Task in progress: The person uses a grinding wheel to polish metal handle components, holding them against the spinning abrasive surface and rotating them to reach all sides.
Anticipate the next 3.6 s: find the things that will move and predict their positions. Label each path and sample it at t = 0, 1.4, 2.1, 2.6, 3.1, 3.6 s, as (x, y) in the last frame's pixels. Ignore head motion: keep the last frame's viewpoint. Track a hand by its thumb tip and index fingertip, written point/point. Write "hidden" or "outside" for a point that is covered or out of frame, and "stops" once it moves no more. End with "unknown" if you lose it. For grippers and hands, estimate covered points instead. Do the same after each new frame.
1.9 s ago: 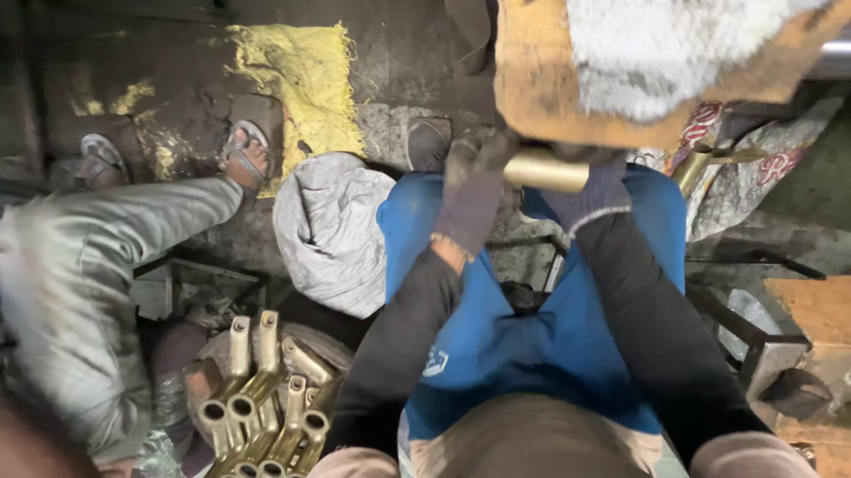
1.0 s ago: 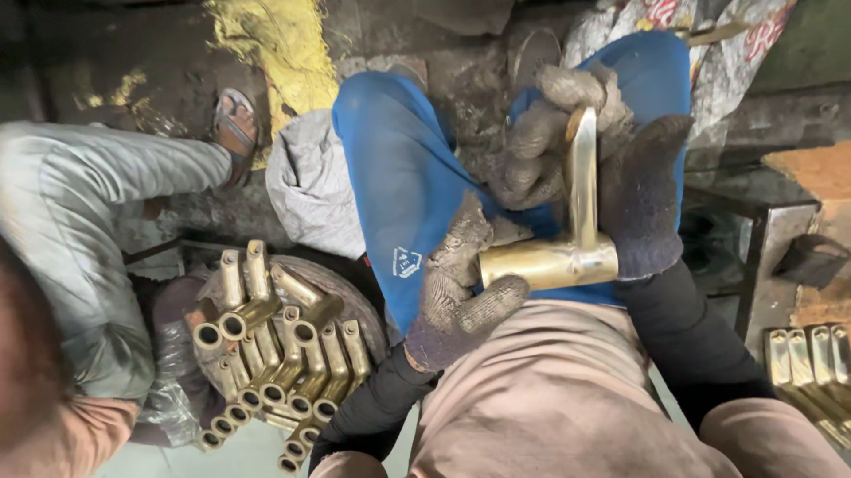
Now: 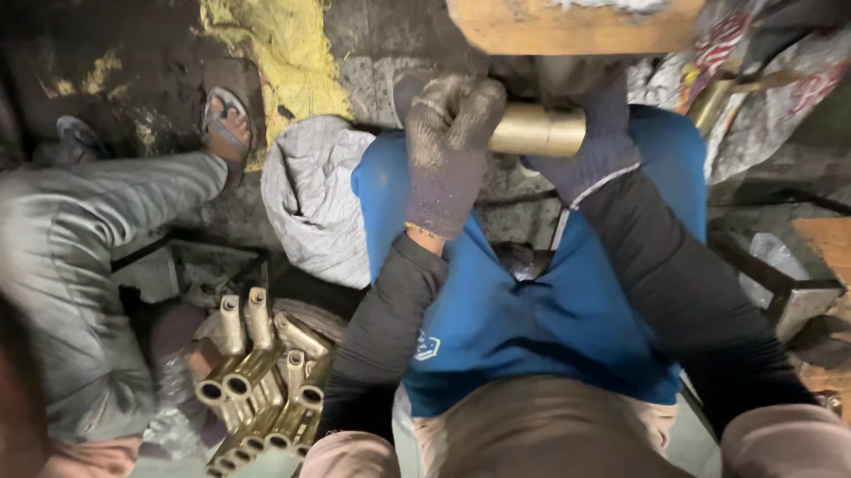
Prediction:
brass lever handle with tubular socket: (539, 130) (608, 411) (546, 155) (534, 113) (592, 303) (655, 429)
left hand: (496, 93)/(497, 107) (546, 432)/(535, 339) (496, 167)/(501, 152) (496, 79)/(502, 100) (535, 310)/(537, 284) (572, 441)/(583, 372)
right hand: (533, 91)/(508, 69) (781, 396)/(646, 248) (618, 59)/(549, 74) (587, 24)/(529, 20) (697, 207)/(635, 203) outside/(778, 341)

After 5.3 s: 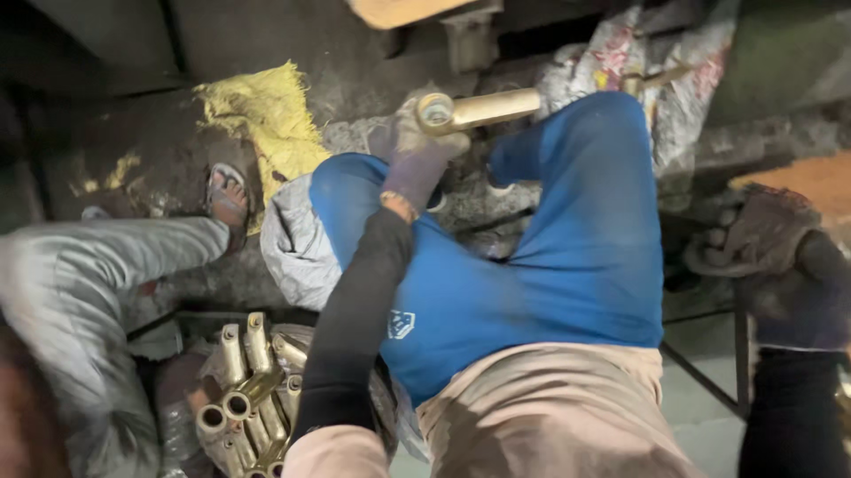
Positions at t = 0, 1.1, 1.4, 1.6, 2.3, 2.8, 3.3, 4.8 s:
brass lever handle with tubular socket: (472, 110) (493, 199) (515, 236) (519, 259) (450, 109) (441, 94) (451, 102) (438, 96)
left hand: (461, 137)/(428, 99) (474, 226)/(464, 194) (491, 254)/(488, 215) (499, 276)/(504, 227) (458, 128)/(443, 111) (451, 124)/(457, 116) (456, 115)/(442, 100) (446, 115)/(437, 100)
right hand: (788, 257)/(743, 221) (747, 288)/(782, 277) (708, 281)/(730, 281) (571, 308)/(577, 280) (442, 136)/(452, 136) (426, 108)/(433, 119) (446, 120)/(429, 106) (434, 116)/(442, 107)

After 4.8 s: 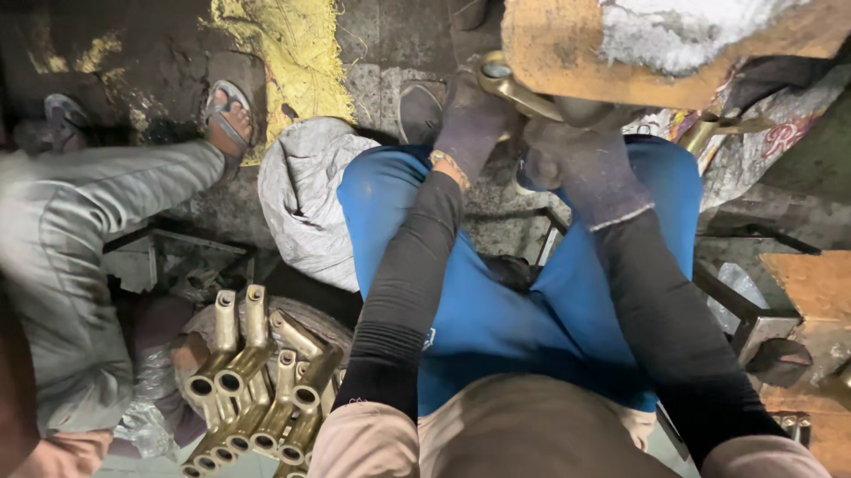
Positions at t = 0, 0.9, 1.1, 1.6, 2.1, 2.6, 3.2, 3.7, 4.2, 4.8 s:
brass lever handle with tubular socket: (524, 96) (528, 106) (525, 99) (562, 241) (605, 360) (584, 237) (563, 105) (551, 96) (616, 339) (614, 322)
left hand: (518, 112)/(509, 90) (526, 103)/(520, 85) (510, 117)/(504, 111) (545, 220)/(526, 180) (600, 334)/(613, 303) (578, 215)/(570, 178) (551, 101)/(537, 76) (539, 87)/(527, 70) (591, 300)/(596, 267) (607, 295)/(617, 255)
right hand: (529, 131)/(536, 120) (537, 128)/(545, 102) (529, 116)/(532, 103) (557, 303)/(571, 268) (585, 433)/(611, 349) (579, 292)/(595, 254) (578, 146)/(577, 139) (586, 119)/(567, 125) (606, 382)/(617, 361) (592, 384)/(607, 326)

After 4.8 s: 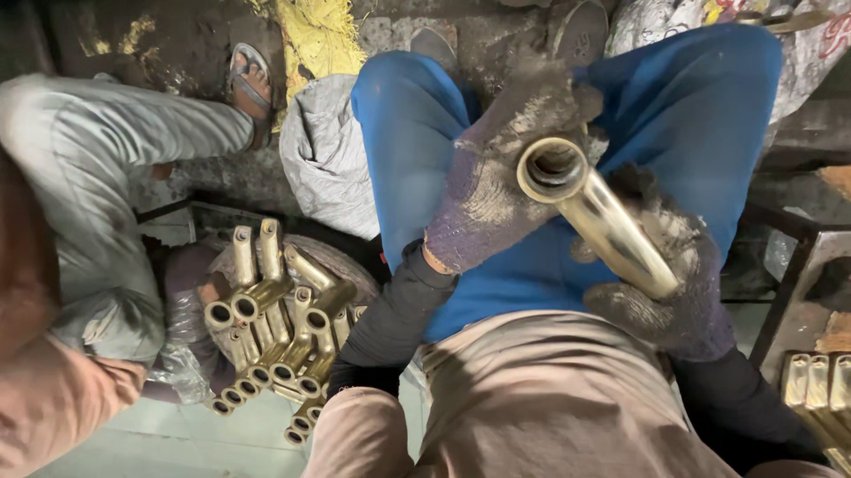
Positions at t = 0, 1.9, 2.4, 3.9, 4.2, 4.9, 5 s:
brass lever handle with tubular socket: (593, 212) (393, 139) (497, 87) (453, 88) (597, 190) (555, 45) (536, 20)
dark polishing compound block: (832, 281) (832, 281) (842, 240) (836, 188) outside stops
left hand: (582, 181)/(580, 124) (509, 169)/(500, 141) (543, 130)/(570, 126) (512, 125)/(522, 83) (665, 268)/(697, 140) (468, 31)/(520, 65) outside/(510, 32)
right hand: (577, 291)/(591, 225) (669, 258)/(711, 189) (840, 207)/outside (797, 176)/outside (676, 240)/(704, 201) (536, 59)/(553, 24) (517, 46)/(541, 8)

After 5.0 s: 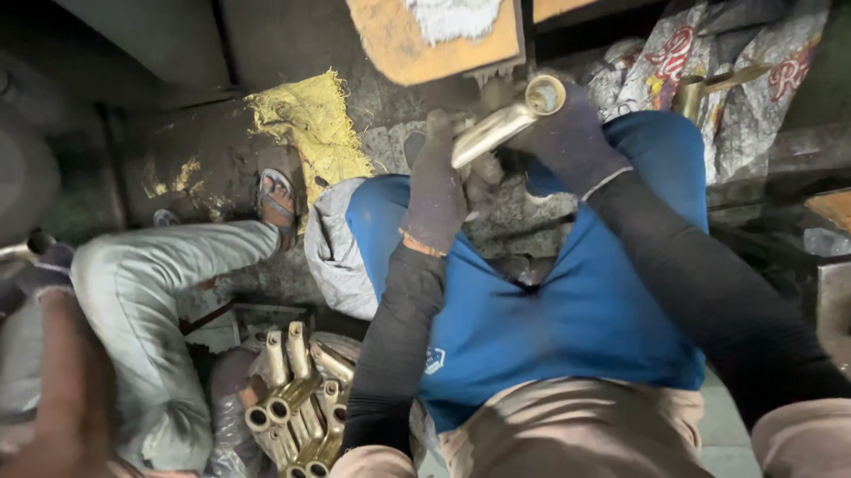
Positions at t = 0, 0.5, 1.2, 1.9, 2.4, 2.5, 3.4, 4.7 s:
brass lever handle with tubular socket: (509, 121) (525, 108) (509, 117) (507, 103) (539, 109) (528, 107) (564, 135) (509, 96)
left hand: (433, 113)/(487, 136) (449, 99)/(506, 115) (461, 109)/(477, 105) (433, 85)/(486, 88) (469, 95)/(513, 100) (455, 92)/(508, 100) (466, 119)/(539, 146) (439, 79)/(480, 83)
right hand: (498, 138)/(514, 105) (513, 115)/(531, 83) (516, 126)/(535, 93) (525, 112)/(536, 84) (540, 117)/(552, 87) (533, 116)/(540, 92) (561, 136)/(578, 107) (514, 103)/(533, 76)

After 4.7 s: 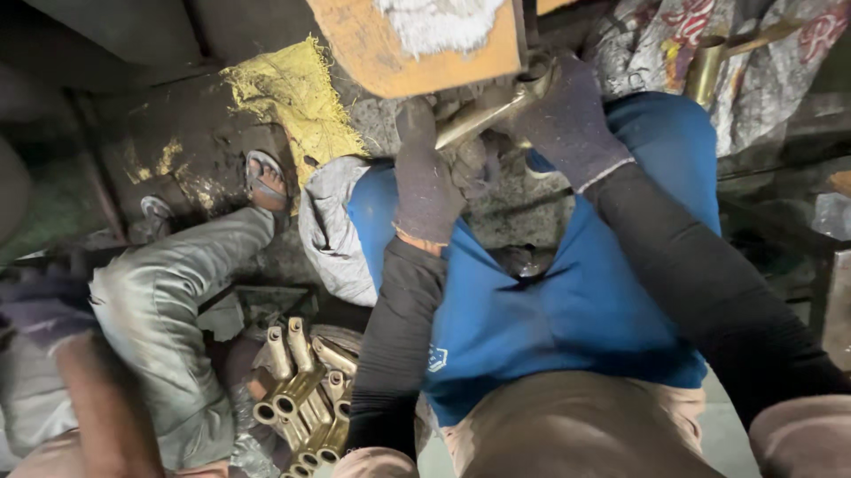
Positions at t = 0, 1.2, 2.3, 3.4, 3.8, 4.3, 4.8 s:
brass lever handle with tubular socket: (495, 109) (622, 361) (526, 103) (540, 86) (577, 245) (620, 380) (646, 281)
left hand: (414, 103)/(461, 102) (518, 386)/(554, 334) (435, 116)/(463, 95) (455, 80)/(505, 84) (482, 263)/(541, 258) (510, 264)/(516, 231) (638, 357)/(652, 302)
right hand: (501, 111)/(522, 77) (610, 318)/(635, 297) (525, 92)/(527, 72) (529, 98)/(556, 54) (567, 240)/(597, 222) (620, 435)/(663, 400) (611, 369)/(660, 286)

